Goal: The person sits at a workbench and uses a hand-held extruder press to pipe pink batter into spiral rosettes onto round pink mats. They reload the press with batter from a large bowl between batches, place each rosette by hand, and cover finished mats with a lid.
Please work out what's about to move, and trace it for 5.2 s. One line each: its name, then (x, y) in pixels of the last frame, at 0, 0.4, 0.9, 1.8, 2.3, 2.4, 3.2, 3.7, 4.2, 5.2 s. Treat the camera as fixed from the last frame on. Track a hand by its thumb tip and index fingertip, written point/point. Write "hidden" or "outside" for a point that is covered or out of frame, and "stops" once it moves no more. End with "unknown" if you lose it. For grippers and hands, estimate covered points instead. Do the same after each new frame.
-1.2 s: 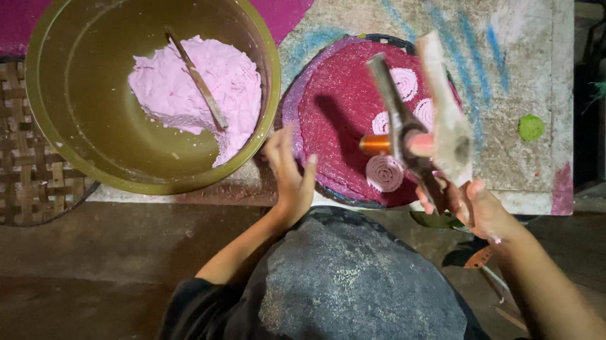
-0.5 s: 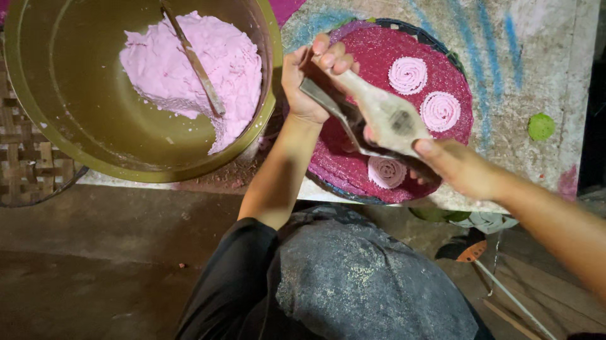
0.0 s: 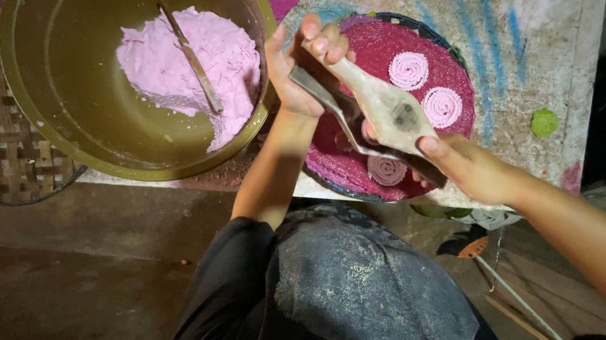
hand-held extruder press: (383, 118) (389, 105) (430, 87) (397, 124) (390, 110) (381, 107) (402, 107) (401, 115) (372, 120) (439, 116)
left hand: (284, 30)/(309, 42) (295, 16)/(330, 21) (354, 151)/(359, 120) (305, 39)/(350, 41) (296, 32)/(322, 48) (285, 24)/(314, 41) (300, 26)/(331, 41) (304, 36)/(332, 49) (276, 39)/(305, 52) (360, 135)/(369, 116)
right hand: (432, 140)/(425, 178) (437, 130)/(427, 163) (470, 121)/(434, 132) (447, 139)/(424, 172) (432, 132)/(428, 160) (428, 132)/(423, 159) (447, 128)/(446, 164) (445, 133)/(448, 173) (415, 138)/(416, 176) (471, 153)/(446, 169)

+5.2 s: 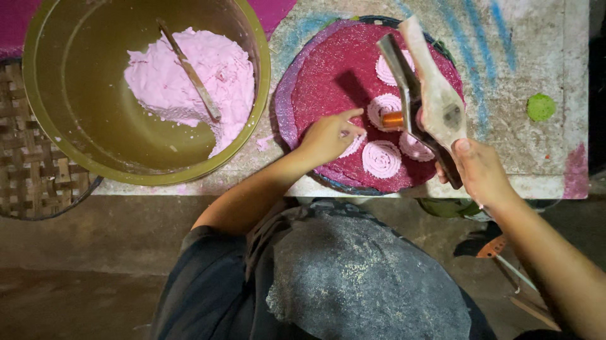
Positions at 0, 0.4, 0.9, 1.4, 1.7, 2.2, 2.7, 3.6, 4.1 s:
hand-held extruder press: (429, 109) (448, 131) (481, 138) (431, 118) (379, 108) (368, 84) (374, 71) (375, 86) (356, 88)
left hand: (355, 134)/(363, 115) (349, 130)/(361, 118) (306, 90)/(302, 64) (317, 129)/(296, 95) (290, 35)/(323, 46) (282, 26)/(305, 47) (280, 10)/(306, 31) (291, 27)/(313, 43) (279, 24)/(297, 43)
right hand: (463, 141)/(443, 161) (484, 175)/(434, 164) (520, 187)/(455, 170) (474, 152)/(433, 166) (421, 118)/(415, 156) (399, 97)/(403, 109) (409, 85)/(411, 101) (413, 96)/(418, 120) (394, 99)/(398, 117)

